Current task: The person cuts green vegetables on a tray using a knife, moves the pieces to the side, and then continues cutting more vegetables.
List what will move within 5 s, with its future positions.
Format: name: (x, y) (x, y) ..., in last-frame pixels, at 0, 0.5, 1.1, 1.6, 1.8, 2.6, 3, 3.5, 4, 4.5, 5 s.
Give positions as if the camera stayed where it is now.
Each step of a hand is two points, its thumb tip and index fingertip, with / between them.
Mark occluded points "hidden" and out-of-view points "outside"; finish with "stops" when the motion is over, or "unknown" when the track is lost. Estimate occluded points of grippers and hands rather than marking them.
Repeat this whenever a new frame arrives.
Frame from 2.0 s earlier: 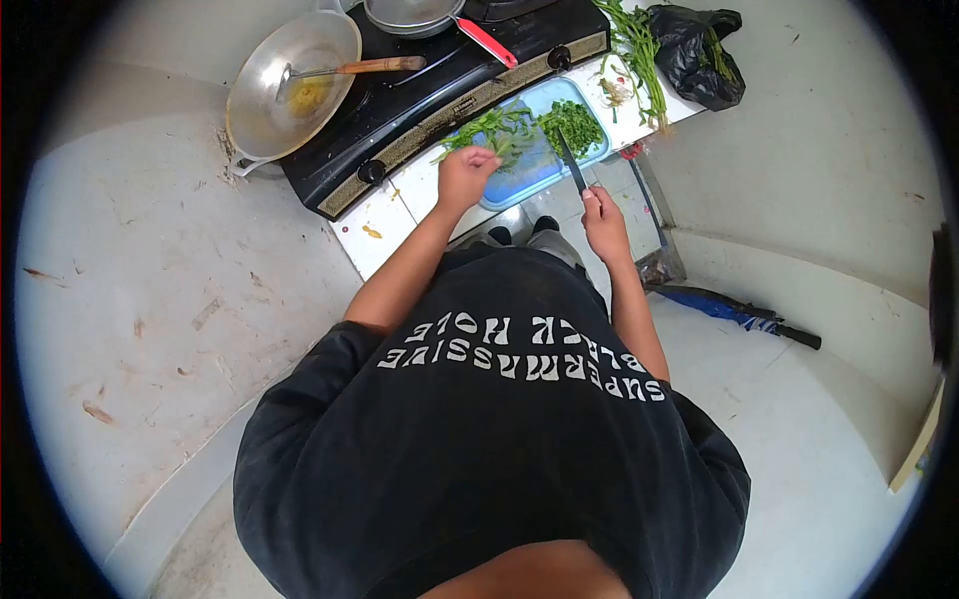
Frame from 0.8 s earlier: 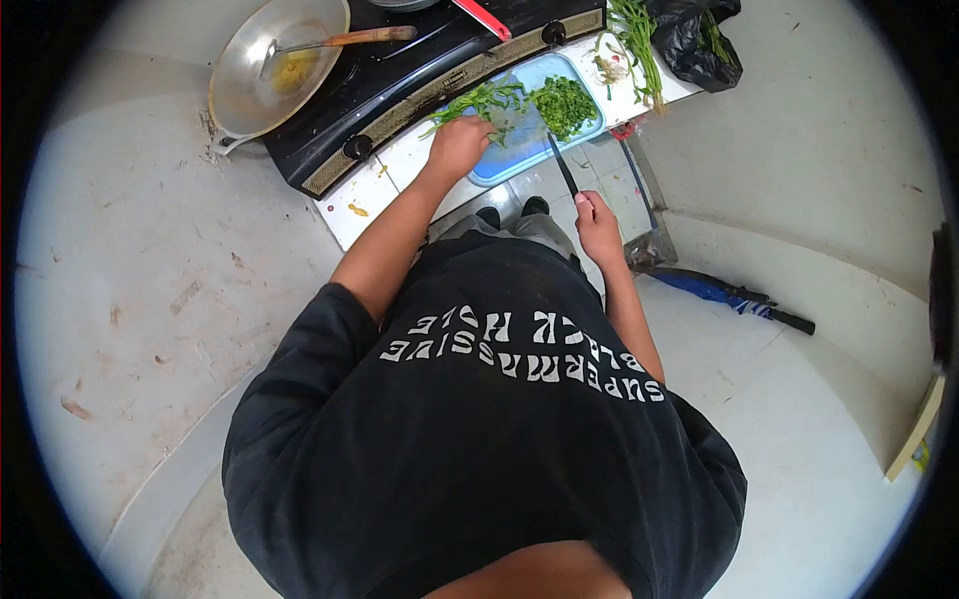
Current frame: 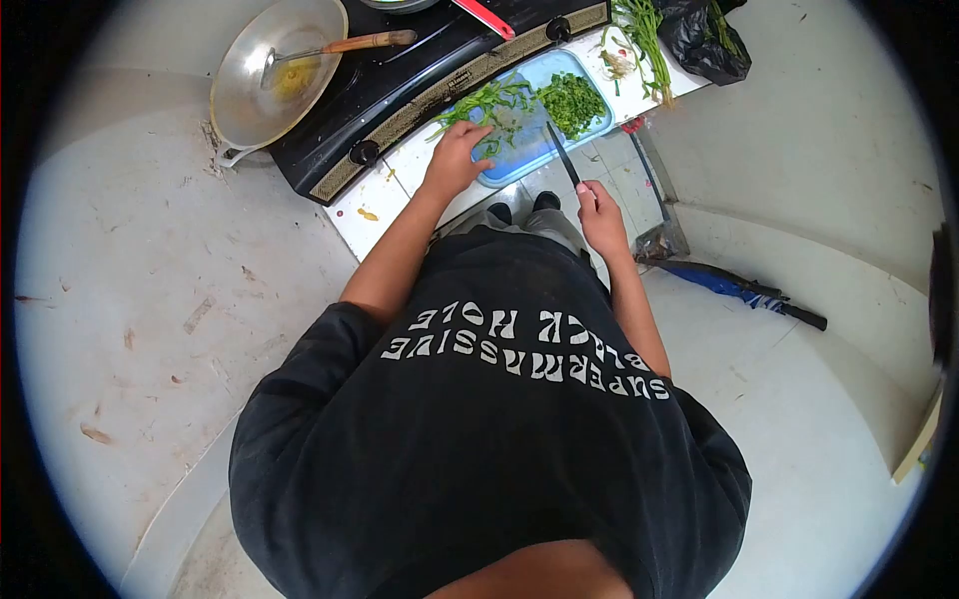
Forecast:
kitchen knife with dark blade: (566, 160) (552, 156) (540, 161) (538, 167) (543, 165) (537, 159) (531, 164) (537, 162) (527, 163) (534, 160) (522, 160)
leafy green vegetable sprig: (490, 147) (492, 133) (513, 136) (515, 141) (515, 139) (516, 136) (512, 142) (516, 138) (511, 139) (510, 143) (506, 146)
left hand: (490, 161)/(493, 128) (488, 138)/(488, 128) (509, 146)/(509, 145) (516, 150)/(510, 143) (515, 147)/(512, 143) (514, 149)/(511, 144) (510, 148)/(508, 144) (509, 148)/(508, 147) stops
right hand: (579, 186)/(579, 188) (566, 182)/(568, 182) (554, 186)/(558, 183) (552, 187)/(556, 189) (556, 186)/(557, 186) (547, 180)/(554, 185) (544, 187)/(549, 190) (552, 185)/(556, 190) (540, 185)/(544, 189) (548, 181)/(551, 185) (537, 181)/(542, 185)

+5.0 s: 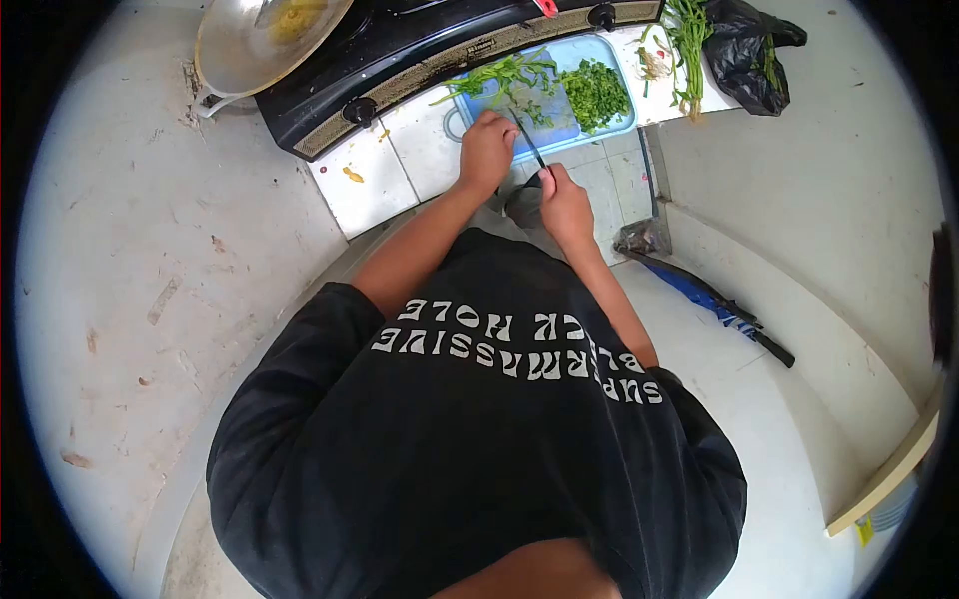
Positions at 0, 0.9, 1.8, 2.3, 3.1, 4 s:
leafy green vegetable sprig: (517, 127) (511, 127) (508, 126) (510, 130) (498, 138) (498, 136)
left hand: (514, 133)/(514, 130) (509, 136)/(507, 132) (507, 138)/(505, 134) (504, 142)/(503, 138) (495, 147)/(490, 143) (498, 139)/(489, 134)

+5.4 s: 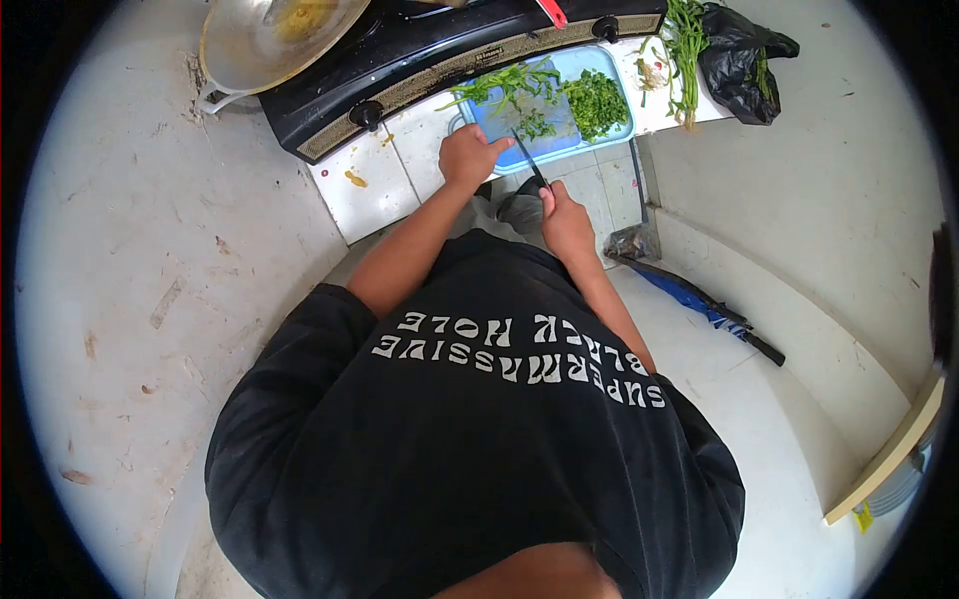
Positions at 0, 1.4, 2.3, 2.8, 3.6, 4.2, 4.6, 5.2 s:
kitchen knife with dark blade: (532, 163) (536, 165) (550, 149) (569, 141) (614, 128) (618, 117) (625, 114) (580, 132)
leafy green vegetable sprig: (524, 129) (533, 127) (554, 121) hidden hidden hidden hidden hidden
green vegetable stalk: hidden hidden (460, 97) (460, 97) (467, 91) (464, 78) (520, 78) (535, 114)
left hand: (513, 142)/(481, 152) (507, 145)/(481, 150) (505, 148)/(480, 150) (499, 150)/(478, 152) (476, 108)/(467, 89) (483, 79)/(439, 55) (538, 85)/(539, 72) (541, 130)/(550, 117)
right hand: (544, 191)/(549, 195) (550, 192)/(555, 196) (562, 175)/(565, 177) (578, 162)/(578, 158) (627, 149)/(624, 146) (633, 144)/(629, 143) (641, 142)/(635, 141) (599, 162)/(597, 156)

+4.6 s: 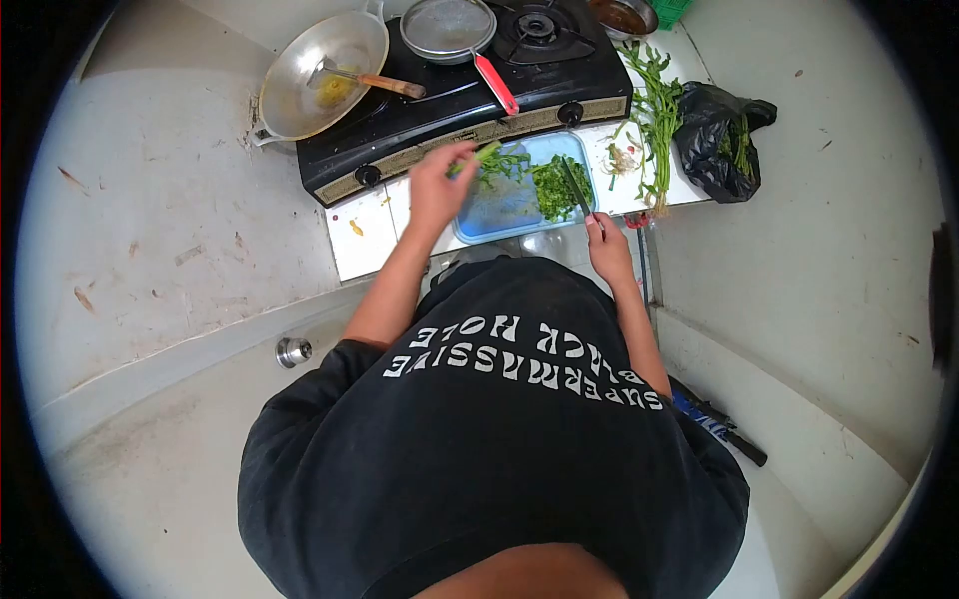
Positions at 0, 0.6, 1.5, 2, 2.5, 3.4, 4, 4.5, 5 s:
kitchen knife with dark blade: (578, 193) (535, 210) (528, 210) (528, 209) (532, 212) (522, 212) (525, 214) (532, 222) (529, 214)
green vegetable stalk: (475, 157) (509, 194) (509, 193) (507, 192) (507, 195) (508, 195) (507, 197) (506, 198) (512, 192)
left hand: (472, 161)/(473, 150) (503, 206)/(513, 196) (502, 205)/(511, 197) (503, 204)/(508, 200) (503, 204)/(507, 198) (502, 204)/(505, 199) (503, 205)/(502, 201) (500, 205)/(498, 202) (509, 201)/(508, 199)
right hand: (589, 219)/(590, 220) (548, 237)/(551, 232) (540, 237)/(544, 232) (541, 235)/(544, 229) (543, 241)/(546, 235) (535, 239)/(539, 235) (536, 241)/(539, 236) (542, 247)/(545, 241) (541, 241)/(544, 233)

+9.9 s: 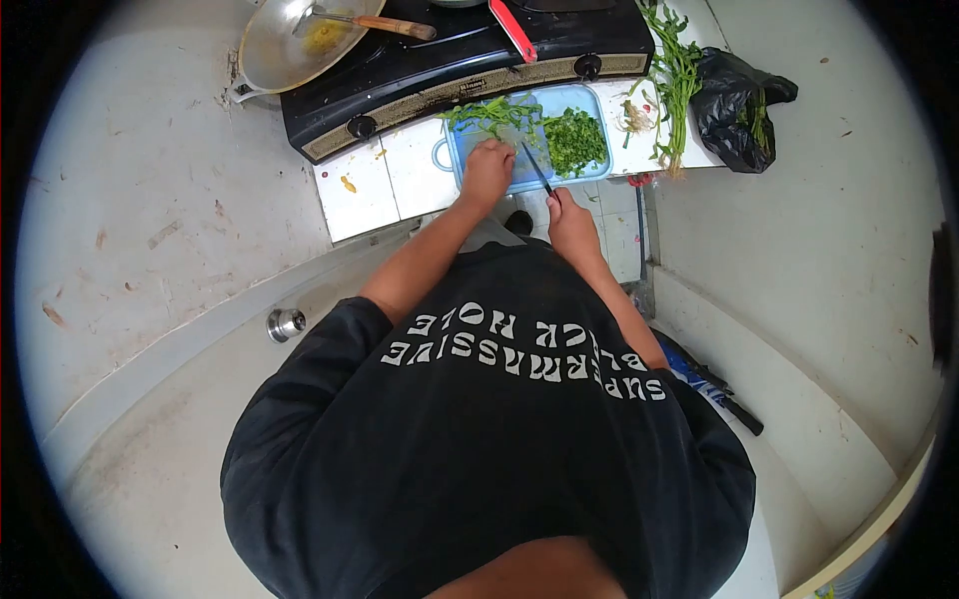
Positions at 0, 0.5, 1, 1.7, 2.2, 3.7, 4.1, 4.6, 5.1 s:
kitchen knife with dark blade: (538, 171) (536, 172) (534, 173) (532, 172) (527, 179) stops

